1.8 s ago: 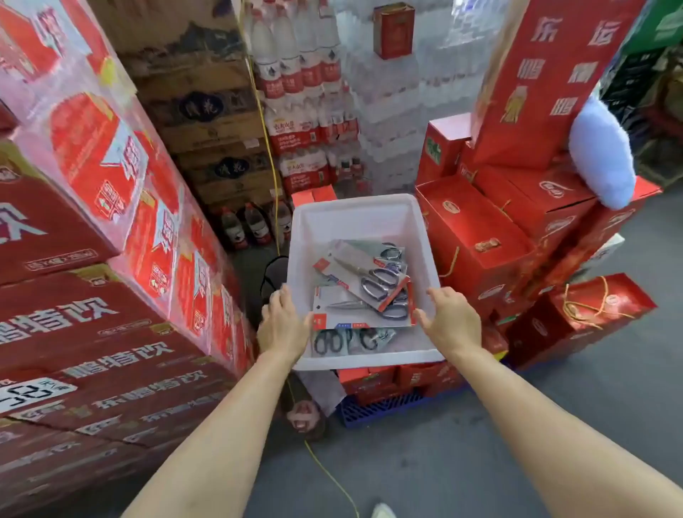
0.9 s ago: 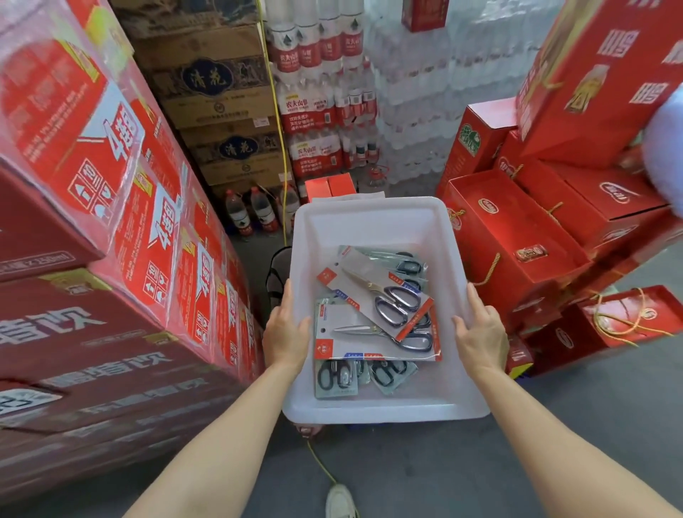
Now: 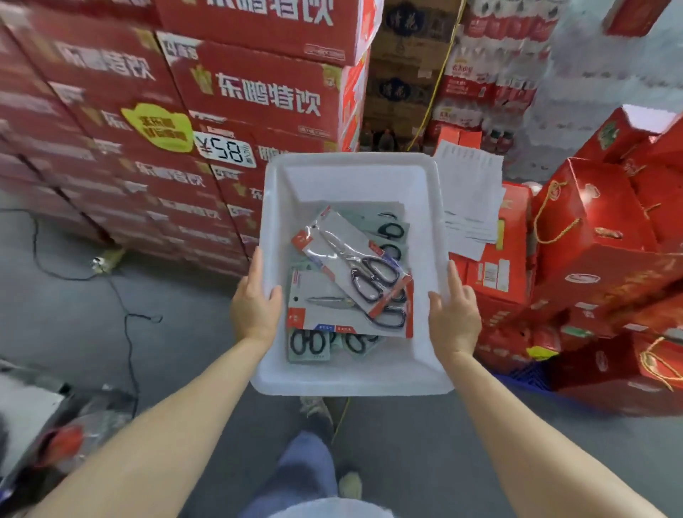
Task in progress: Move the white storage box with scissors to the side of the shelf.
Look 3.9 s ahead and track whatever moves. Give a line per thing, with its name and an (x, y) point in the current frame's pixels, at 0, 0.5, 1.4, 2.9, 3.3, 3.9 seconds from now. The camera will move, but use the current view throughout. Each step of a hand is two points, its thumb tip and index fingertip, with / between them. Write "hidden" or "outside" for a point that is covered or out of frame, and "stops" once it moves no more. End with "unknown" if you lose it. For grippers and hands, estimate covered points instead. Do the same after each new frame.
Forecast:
white plastic storage box: (352, 273) (205, 259) (20, 207) outside outside outside
large scissors pack, red and white card: (351, 262) (197, 266) (5, 209) outside outside outside
large scissors pack, red and white card: (348, 309) (221, 317) (58, 246) outside outside outside
left hand: (273, 289)/(255, 248) (120, 304)/(78, 268) outside outside outside outside
right hand: (434, 291)/(454, 259) (291, 245)/(296, 211) (92, 165)/(85, 139) outside outside outside

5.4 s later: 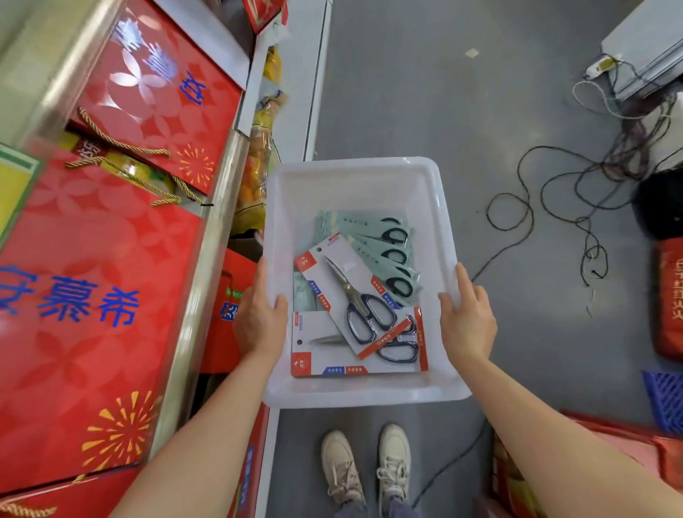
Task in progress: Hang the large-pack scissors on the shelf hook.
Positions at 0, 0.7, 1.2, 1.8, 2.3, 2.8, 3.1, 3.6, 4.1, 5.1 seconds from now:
white plastic storage box: (363, 283) (367, 268) (354, 294) stops
large scissors pack, red and white card: (351, 295) (354, 296) (334, 262) (265, 273) (94, 192) hidden hidden hidden hidden hidden
large scissors pack, red and white card: (357, 348) (361, 353) (361, 353) (358, 339) (343, 282) hidden hidden hidden hidden hidden
left hand: (279, 295)/(259, 258) (340, 285)/(309, 283) (306, 232)/(308, 238) (224, 243)/(229, 248) outside unknown
right hand: (447, 291)/(464, 265) (447, 292)/(464, 265) (409, 300)/(415, 271) (368, 346)/(340, 301) (333, 269)/(383, 191) unknown

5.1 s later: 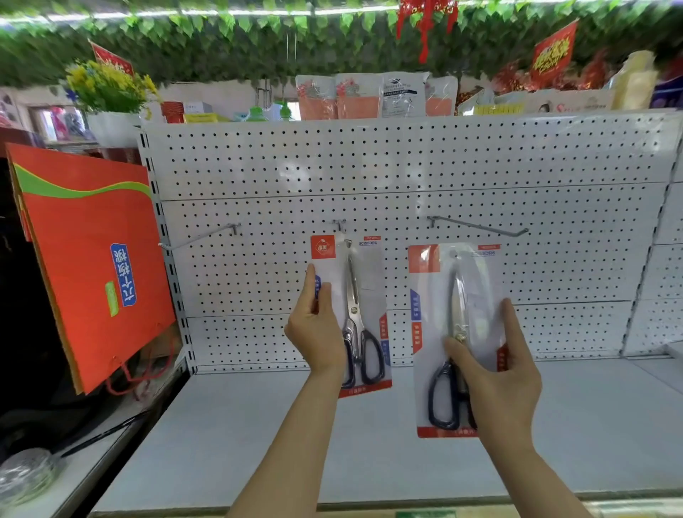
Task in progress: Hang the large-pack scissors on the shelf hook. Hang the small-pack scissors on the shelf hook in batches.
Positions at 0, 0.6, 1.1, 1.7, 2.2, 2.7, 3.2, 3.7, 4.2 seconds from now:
large scissors pack, red and white card: (351, 314) (315, 312) (315, 312) hidden hidden hidden hidden hidden hidden
large scissors pack, red and white card: (459, 339) (356, 320) (354, 317) (346, 294) (354, 296) stops
left hand: (326, 286)/(309, 268) (348, 240)/(329, 209) (353, 256)/(342, 224) (352, 261)/(335, 218) (462, 346)/(455, 296) outside outside outside outside
right hand: (449, 339)/(506, 299) (346, 321)/(396, 280) (347, 315)/(395, 282) (358, 303)/(395, 277) (469, 354)/(505, 321) outside outside outside outside

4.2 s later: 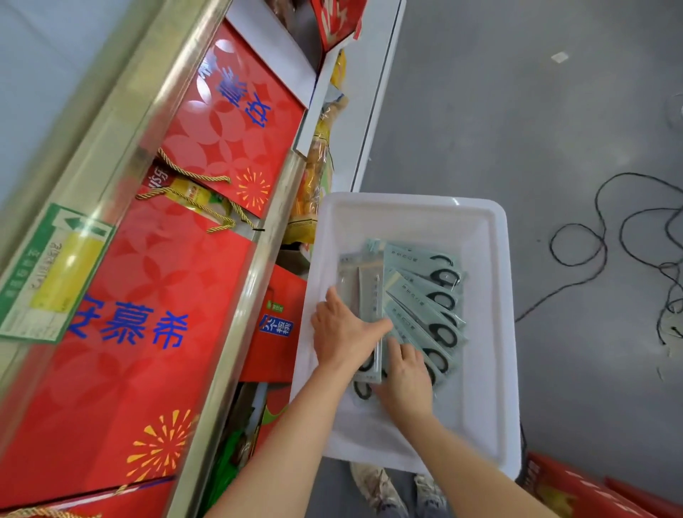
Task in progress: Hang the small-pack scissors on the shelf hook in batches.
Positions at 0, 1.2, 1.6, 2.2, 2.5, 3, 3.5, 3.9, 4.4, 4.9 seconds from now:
small scissors pack, pale green card: (380, 363) (268, 280) hidden hidden hidden hidden hidden hidden hidden hidden
right hand: (377, 389)/(387, 354) (233, 267)/(256, 172) unknown

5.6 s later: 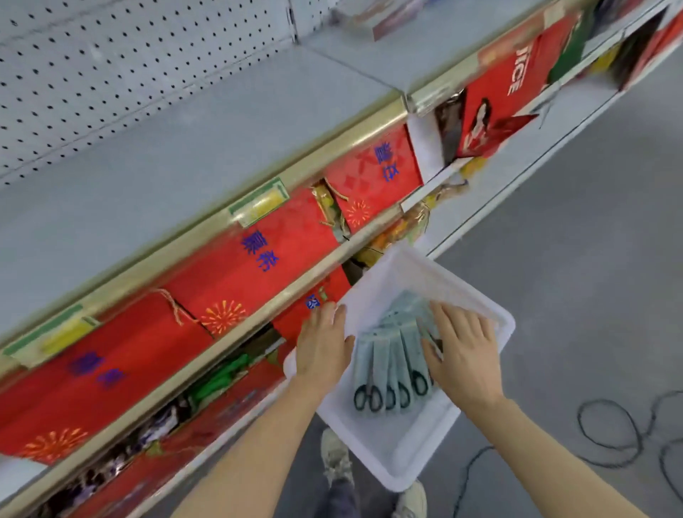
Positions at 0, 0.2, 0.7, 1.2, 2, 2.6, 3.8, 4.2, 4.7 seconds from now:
small scissors pack, pale green card: (370, 371) (370, 371) (370, 363) (344, 365) (240, 282) outside outside outside hidden
small scissors pack, pale green card: (392, 370) (392, 370) (392, 370) (383, 358) (340, 318) (85, 75) outside outside outside
left hand: (351, 338)/(342, 309) (362, 363)/(351, 347) (388, 372)/(353, 353) (361, 359)/(340, 339) (250, 282)/(189, 253) outside outside unknown
right hand: (427, 332)/(439, 304) (428, 372)/(437, 347) (409, 414)/(415, 381) (368, 380)/(390, 352) (346, 308)/(347, 281) (80, 53)/outside outside outside outside

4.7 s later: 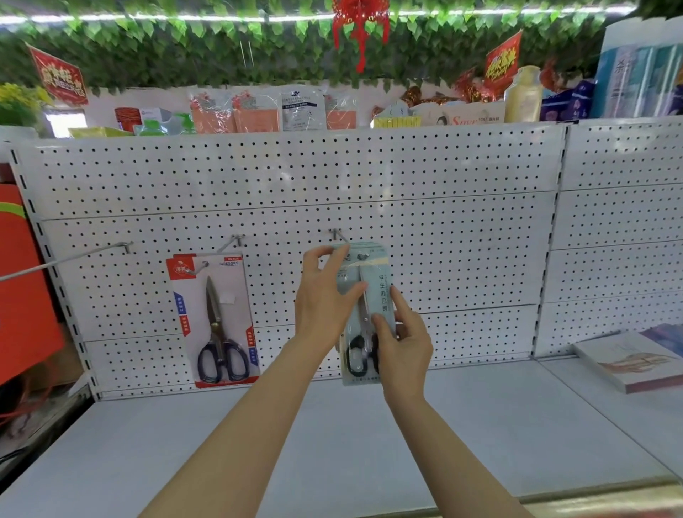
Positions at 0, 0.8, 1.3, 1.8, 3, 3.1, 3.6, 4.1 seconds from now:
small scissors pack, pale green card: (366, 314) (356, 286) stops
small scissors pack, pale green card: hidden hidden outside outside outside outside outside (420, 402)
small scissors pack, pale green card: hidden hidden outside outside outside outside outside (522, 431)
left hand: (363, 280)/(345, 242) (393, 329)/(375, 287) outside outside outside outside outside/(434, 485) (421, 381)/(355, 331)
right hand: (378, 314)/(393, 285) (446, 356)/(462, 322) outside outside outside outside outside (508, 431)/(552, 373)

